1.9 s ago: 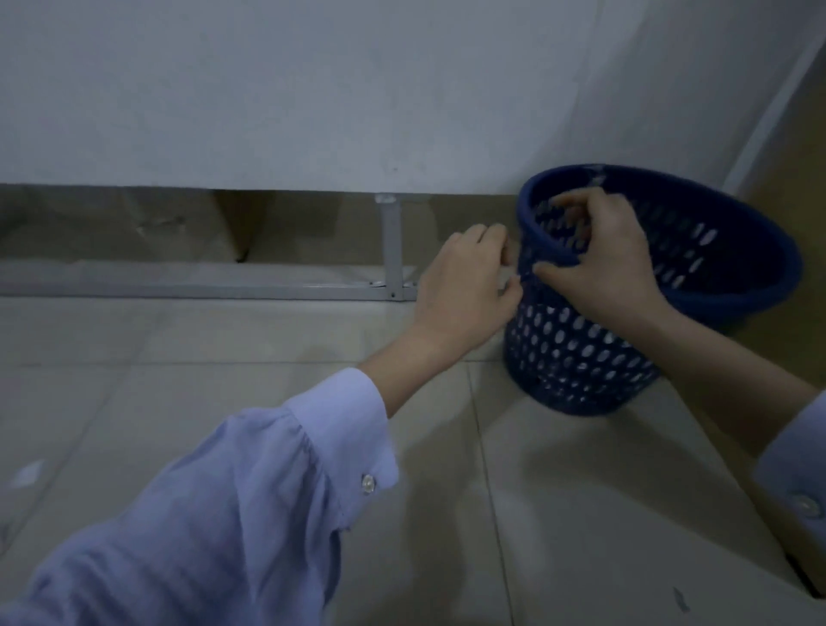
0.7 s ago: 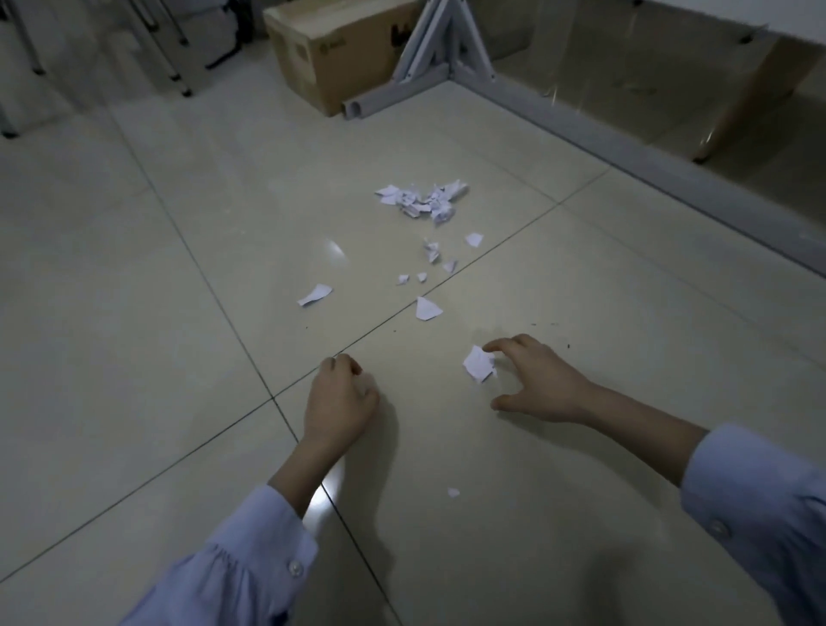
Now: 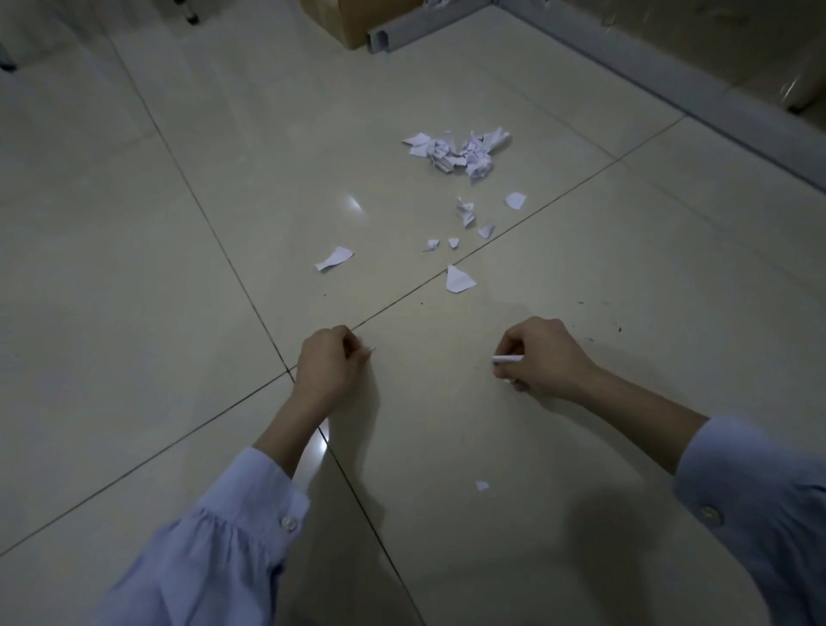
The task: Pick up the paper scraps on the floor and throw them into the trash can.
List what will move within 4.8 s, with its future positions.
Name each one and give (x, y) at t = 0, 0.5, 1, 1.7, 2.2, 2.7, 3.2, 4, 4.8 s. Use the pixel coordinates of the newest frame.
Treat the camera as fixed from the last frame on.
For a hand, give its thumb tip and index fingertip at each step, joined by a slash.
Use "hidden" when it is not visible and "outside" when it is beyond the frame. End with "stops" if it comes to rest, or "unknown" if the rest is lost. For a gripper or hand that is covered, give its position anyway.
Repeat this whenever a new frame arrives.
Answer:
square white paper scrap: (507, 359) (486, 467) (488, 466) (517, 410) (487, 422) (707, 384) hidden hidden hidden
long white paper scrap: (334, 259) (338, 256) (370, 270) hidden hidden hidden hidden hidden hidden
triangular white paper scrap: (458, 280) (458, 280) (458, 280) (476, 286) (482, 316) (616, 308) outside hidden hidden
left hand: (367, 342)/(353, 348) (332, 277)/(325, 276) (375, 264)/(361, 264) (470, 288)/(458, 292) (472, 313)/(464, 319) (625, 311)/(611, 311) outside unknown
right hand: (503, 368)/(500, 369) (474, 488)/(475, 468) (486, 468)/(485, 475) (494, 419)/(497, 415) (500, 424)/(498, 431) (713, 400)/(696, 400) unknown

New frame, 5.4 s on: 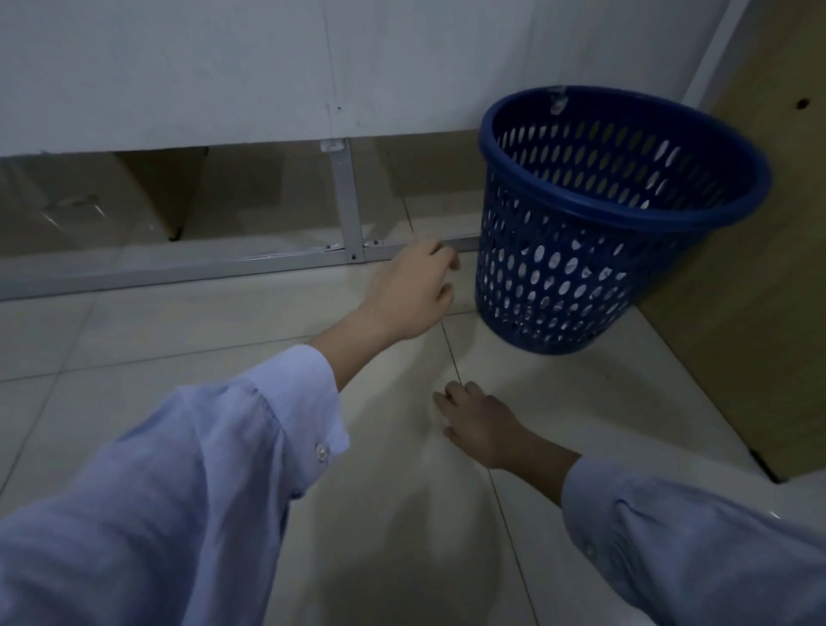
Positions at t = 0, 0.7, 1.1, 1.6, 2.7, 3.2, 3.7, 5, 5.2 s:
left hand: (449, 279)/(453, 262) (411, 295)/(411, 282) (424, 283)/(423, 270) (300, 354)/(289, 314) outside outside outside outside outside
right hand: (449, 420)/(438, 388) (476, 271)/(469, 260) (594, 159)/(589, 185) (390, 269)/(381, 225) (50, 528)/(16, 493) outside outside outside outside

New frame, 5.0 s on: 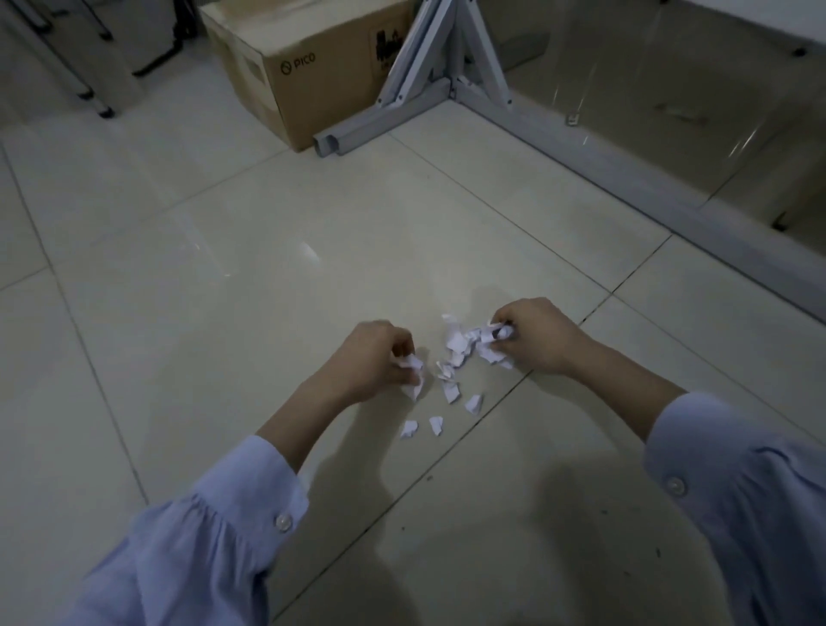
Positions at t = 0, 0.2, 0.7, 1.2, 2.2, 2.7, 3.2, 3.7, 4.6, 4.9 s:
bunch of crumpled paper scraps: (410, 374) (412, 411) (417, 413) (451, 394) (431, 343) (447, 323) (457, 321) (464, 357) (455, 305) (466, 346)
bunch of crumpled paper scraps: (492, 341) (499, 353) (467, 357) (472, 371) (509, 331) (487, 329) (513, 333) (523, 355) (564, 363) (626, 376)
left hand: (420, 373)/(409, 355) (420, 413)/(411, 390) (431, 463)/(394, 366) (464, 415)/(442, 371) (420, 360)/(415, 360) (452, 340)/(436, 285) (454, 330)/(444, 322) (467, 369)/(463, 357) (460, 310)/(446, 304) (468, 353)/(464, 337)
right hand: (503, 339)/(514, 348) (505, 363)/(494, 342) (483, 420)/(451, 299) (462, 400)/(451, 370) (518, 343)/(525, 345) (497, 331)/(495, 329) (513, 341)/(536, 343) (521, 372)/(523, 368) (555, 377)/(580, 383) (613, 388)/(646, 404)

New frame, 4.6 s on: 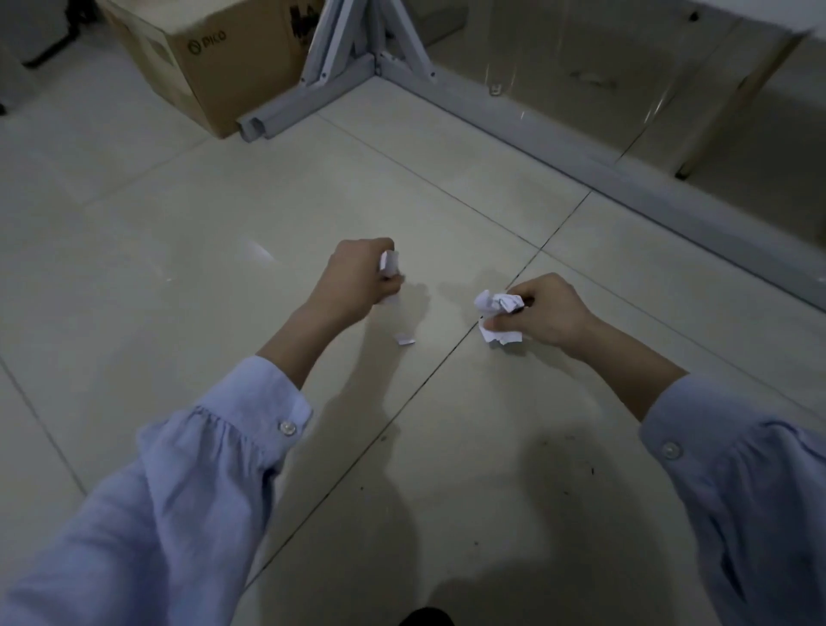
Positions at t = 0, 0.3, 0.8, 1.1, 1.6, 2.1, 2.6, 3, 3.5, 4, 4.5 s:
bunch of crumpled paper scraps: (390, 271) (406, 309) (411, 345) (404, 331) (458, 201) outside hidden hidden hidden hidden outside
bunch of crumpled paper scraps: (498, 315) (549, 317) (571, 332) (585, 330) (682, 262) outside hidden hidden hidden hidden hidden
left hand: (395, 275)/(381, 271) (408, 316)/(403, 302) (409, 346)/(404, 346) (412, 334)/(400, 336) (485, 200)/(443, 219) outside/(794, 109) unknown
right hand: (490, 328)/(512, 330) (538, 328)/(565, 337) (559, 349)/(573, 349) (577, 349)/(594, 351) (668, 274)/(685, 277) outside unknown

